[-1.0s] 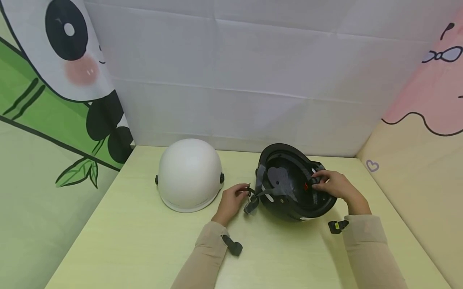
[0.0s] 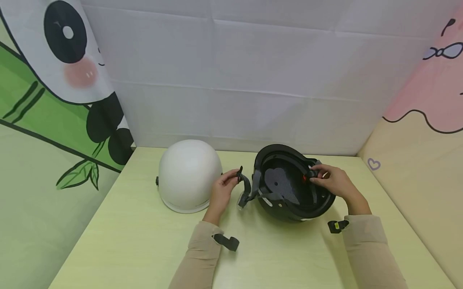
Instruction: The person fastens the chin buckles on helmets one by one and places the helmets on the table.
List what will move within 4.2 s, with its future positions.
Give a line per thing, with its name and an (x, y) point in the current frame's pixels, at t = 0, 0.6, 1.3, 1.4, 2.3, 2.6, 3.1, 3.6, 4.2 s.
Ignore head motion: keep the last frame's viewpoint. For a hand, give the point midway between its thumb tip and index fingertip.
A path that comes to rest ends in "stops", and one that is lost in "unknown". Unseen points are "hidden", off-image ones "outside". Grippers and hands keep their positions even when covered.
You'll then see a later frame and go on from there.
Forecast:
left hand: (233, 174) (241, 171) (249, 172) (248, 172) (250, 165) (257, 166) (268, 168) (275, 170) (279, 173)

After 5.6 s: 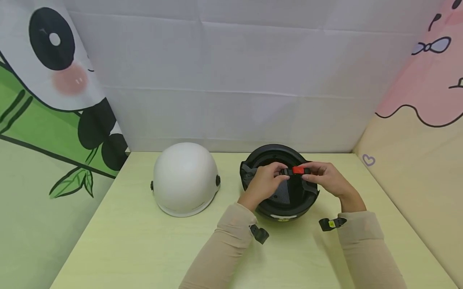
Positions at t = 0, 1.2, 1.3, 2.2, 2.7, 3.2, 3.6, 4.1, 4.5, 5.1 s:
black helmet: (280, 183) (280, 183) (280, 183) (281, 182) (279, 180) (282, 180) (283, 180) (284, 180) (285, 179) (290, 180)
left hand: (282, 172) (281, 171) (280, 170) (290, 178) (283, 175) (251, 161) (248, 167) (249, 175) (250, 176) (254, 183)
right hand: (293, 173) (291, 170) (289, 170) (301, 162) (306, 162) (308, 163) (307, 167) (304, 167) (306, 166) (310, 162)

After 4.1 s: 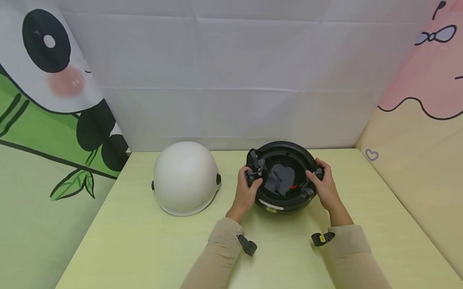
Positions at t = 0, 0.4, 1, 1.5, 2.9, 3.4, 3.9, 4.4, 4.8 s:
left hand: (249, 173) (250, 174) (255, 181) (255, 186) (261, 183) (286, 186) (295, 189) stops
right hand: (305, 164) (307, 163) (310, 159) (308, 153) (304, 149) (303, 149) (302, 149) (300, 148) (297, 147)

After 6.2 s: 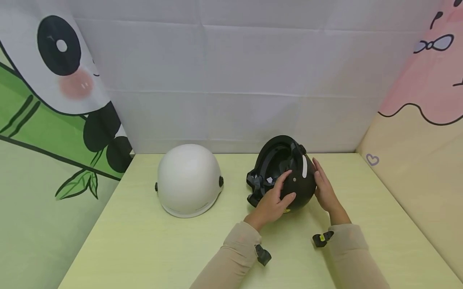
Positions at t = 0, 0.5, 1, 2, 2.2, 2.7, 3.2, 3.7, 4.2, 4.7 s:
black helmet: (284, 173) (287, 173) (295, 174) (293, 176) (290, 177) (288, 177) (284, 177) (281, 177) stops
left hand: (286, 181) (279, 177) (281, 177) (268, 182) (265, 183) (262, 183) (259, 184) (253, 185) (254, 174) (273, 171)
right hand: (307, 163) (304, 161) (309, 154) (295, 149) (290, 150) (287, 150) (282, 150) unknown

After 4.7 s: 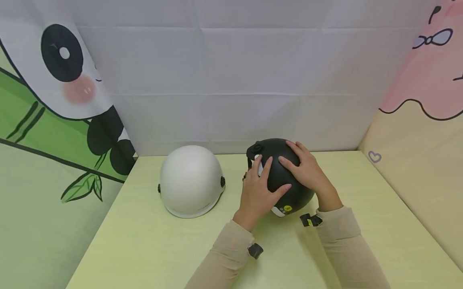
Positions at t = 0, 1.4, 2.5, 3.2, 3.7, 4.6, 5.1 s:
black helmet: (281, 177) (277, 176) (312, 178) (323, 182) (327, 183) (328, 179) (328, 179)
left hand: (273, 170) (271, 173) (295, 175) (306, 176) stops

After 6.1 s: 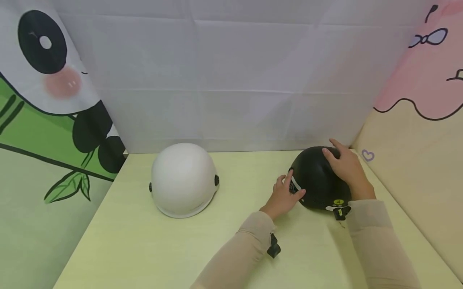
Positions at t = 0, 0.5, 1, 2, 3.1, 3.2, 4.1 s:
left hand: (291, 179) (268, 175) unknown
right hand: (320, 143) (303, 148) (283, 153) (248, 163) (215, 174) (212, 175) (199, 178)

